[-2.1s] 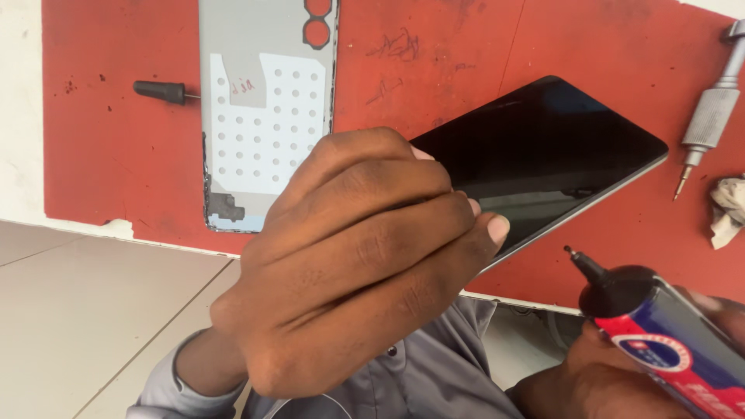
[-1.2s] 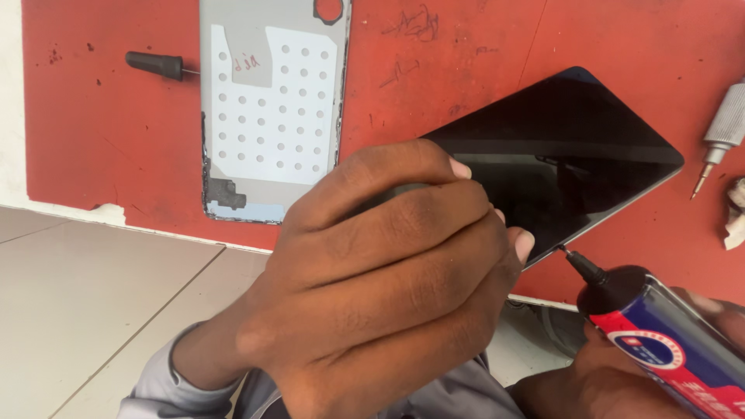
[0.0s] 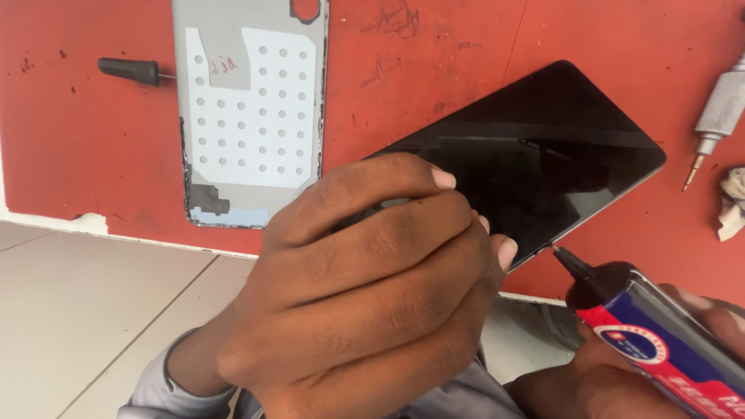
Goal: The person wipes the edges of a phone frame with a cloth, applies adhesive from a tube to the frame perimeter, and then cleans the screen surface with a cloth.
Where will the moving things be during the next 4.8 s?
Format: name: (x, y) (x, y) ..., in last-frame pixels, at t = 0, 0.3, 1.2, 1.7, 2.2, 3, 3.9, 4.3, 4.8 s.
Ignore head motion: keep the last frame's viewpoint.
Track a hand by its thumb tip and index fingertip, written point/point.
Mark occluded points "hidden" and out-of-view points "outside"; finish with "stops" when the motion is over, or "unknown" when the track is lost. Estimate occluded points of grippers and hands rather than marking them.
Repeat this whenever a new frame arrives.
black smartphone: (489, 190) (487, 189) (484, 195) (483, 196) (488, 191) (487, 190) (486, 184) (484, 178) (482, 175)
adhesive tube: (663, 343) (664, 345) (640, 362) (645, 357) (653, 352) (681, 332) (686, 321) (680, 328) (682, 321)
left hand: (508, 233)/(481, 283) (506, 231)/(477, 283) (502, 242)/(483, 284) (503, 238)/(482, 285) (511, 241)/(486, 283) (507, 245)/(483, 278) (527, 238)/(486, 268) (521, 231)/(487, 265) (517, 232)/(479, 268)
right hand: (716, 323)/(685, 293) (704, 319)/(672, 290) (675, 314)/(636, 301) (683, 311)/(642, 304) (625, 320)/(696, 331) outside/(719, 307) (743, 381)/(685, 302) outside/(706, 303) outside/(713, 300)

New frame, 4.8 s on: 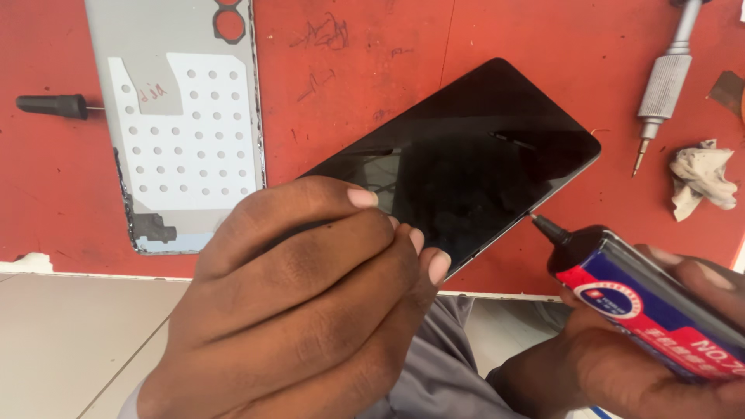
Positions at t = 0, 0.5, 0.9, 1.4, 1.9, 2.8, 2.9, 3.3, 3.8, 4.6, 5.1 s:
black smartphone: (426, 196) (425, 196) (429, 196) (429, 197) (431, 199) (378, 246) (402, 237) (385, 251) (436, 238) (427, 239) (379, 244)
adhesive tube: (652, 307) (649, 307) (652, 305) (657, 300) (668, 297) (591, 364) (592, 368) (630, 309) outside (688, 87) (688, 87)
left hand: (464, 250)/(431, 288) (469, 244)/(436, 283) (468, 246)/(441, 287) (467, 246)/(438, 282) (466, 251)/(437, 286) outside/(457, 363) (452, 391)/(437, 361) (463, 375)/(451, 372) (453, 352)/(424, 367) (479, 364)/(462, 356) (284, 292)/(301, 205)
right hand: outside/(679, 284) outside/(669, 292) outside/(679, 288) outside/(695, 283) outside/(706, 280) (668, 274)/(631, 262) (673, 271)/(633, 259) (682, 269)/(643, 251) outside (525, 198)/(542, 198) outside

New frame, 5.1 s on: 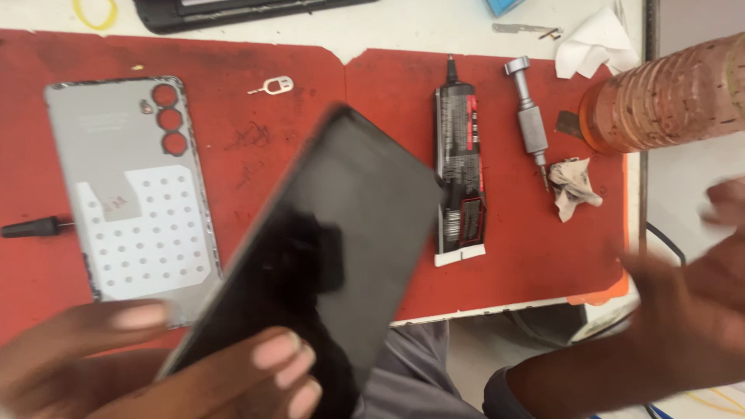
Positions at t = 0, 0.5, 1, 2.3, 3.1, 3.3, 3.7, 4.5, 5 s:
stained crumpled cloth: (573, 186) (606, 220) (515, 218) stops
plastic bottle of orange liquid: (675, 99) (675, 99) (675, 99) (667, 203) (671, 197) (663, 199) (669, 217) (679, 227) (673, 215)
left hand: (226, 347)/(242, 279) (272, 326)/(284, 322) (302, 324)/(306, 340) (306, 312)/(316, 323) (311, 315)/(317, 325) (305, 320)/(312, 326) (316, 321)/(322, 316) (250, 342)/(284, 320) (279, 335)/(300, 321)
right hand: (543, 223)/(557, 195) (630, 210)/(618, 191) (550, 210)/(569, 173) (631, 180)/(665, 161) (607, 198)/(635, 181) (603, 198)/(632, 183) (605, 209)/(635, 197) (618, 218)/(653, 205) (617, 211)/(651, 193)

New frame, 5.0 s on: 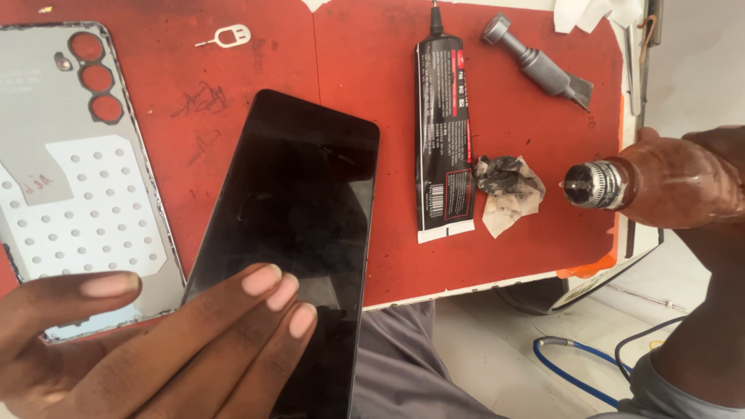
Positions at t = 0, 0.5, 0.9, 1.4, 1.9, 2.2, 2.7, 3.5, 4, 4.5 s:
black smartphone: (277, 270) (276, 265) (272, 270) (283, 269) (291, 263) (275, 269) (273, 289) (266, 291) (267, 277) (259, 293)
stained crumpled cloth: (509, 192) (509, 192) (509, 192) (509, 192) (509, 192) (501, 190) (376, 276) (328, 356) (351, 260) (424, 303)
plastic bottle of orange liquid: (684, 184) (689, 197) (691, 206) (702, 146) (545, 190) stops
left hand: (248, 326)/(272, 310) (226, 326)/(263, 307) (233, 336)/(260, 311) (290, 310)/(309, 300) (297, 300)/(301, 302) (310, 294)/(313, 334) (298, 328)/(283, 359) (312, 331)/(255, 364) (287, 309)/(222, 394) (276, 324)/(239, 339)
right hand: (614, 180)/(652, 160) (621, 187)/(665, 164) (634, 176)/(682, 150) outside (606, 184)/(635, 162) (512, 213)/(532, 205) (365, 313)/(374, 285) outside (356, 290)/(352, 273) (430, 305)/(436, 251)

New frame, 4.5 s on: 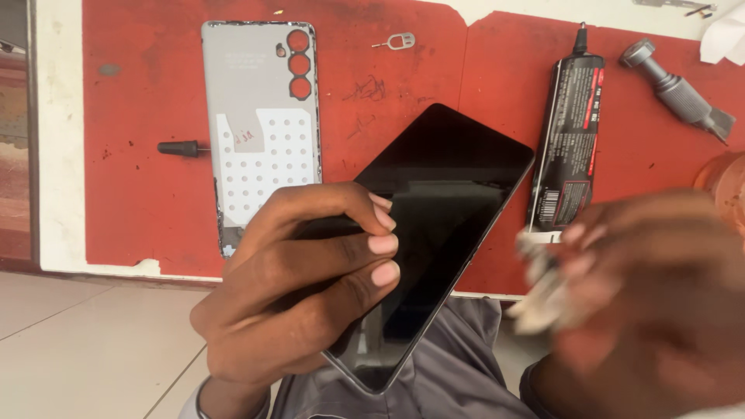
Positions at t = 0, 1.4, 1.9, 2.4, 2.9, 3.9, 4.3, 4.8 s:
black smartphone: (405, 242) (431, 273) (416, 286) (423, 278) (433, 268) (408, 272) (388, 213) (420, 194)
stained crumpled cloth: (541, 289) (434, 358) (663, 188) (651, 242) (430, 367) hidden hidden (661, 305)
left hand: (414, 271)/(386, 275) (410, 337)/(380, 330) (356, 338)/(321, 320) (335, 314)/(318, 300) (452, 320)/(409, 324) (333, 307)/(208, 230) (412, 278)/(297, 97) (397, 113)/(434, 59)
right hand: (567, 277)/(573, 234) (527, 244)/(556, 225) (550, 241)/(580, 217) (569, 258)/(595, 228) (445, 361)/(464, 291) (631, 275)/(680, 248) (629, 334)/(677, 316) (600, 322)/(643, 311)

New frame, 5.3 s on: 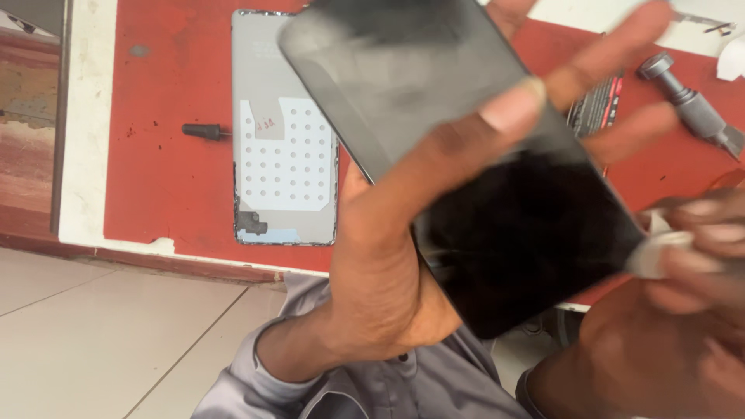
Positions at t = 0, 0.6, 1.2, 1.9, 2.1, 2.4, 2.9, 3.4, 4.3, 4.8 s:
black smartphone: (466, 163) (452, 139) (420, 144) (529, 235) (469, 191) (485, 205) (493, 210) (399, 163) (440, 175) (387, 167)
stained crumpled cloth: (658, 247) (610, 278) (561, 274) (709, 370) (721, 300) (672, 212) (583, 204) (495, 330) (512, 205) (565, 296)
left hand: (511, 109)/(519, 39) (480, 179)/(436, 123) (476, 220)/(440, 143) (553, 293)/(541, 201) (497, 235)/(476, 172) (504, 249)/(492, 170) (525, 264)/(504, 194) (446, 210)/(413, 165) (475, 216)/(455, 168) (430, 191)/(393, 162)
right hand: (663, 251)/(699, 247) (634, 274)/(671, 272) (557, 289)/(577, 297) (645, 285)/(690, 283) (668, 266)/(706, 253) (658, 234)/(687, 212) (528, 280)/(579, 214) (542, 363)/(524, 322) (518, 229)/(535, 182) (579, 299)/(576, 271)

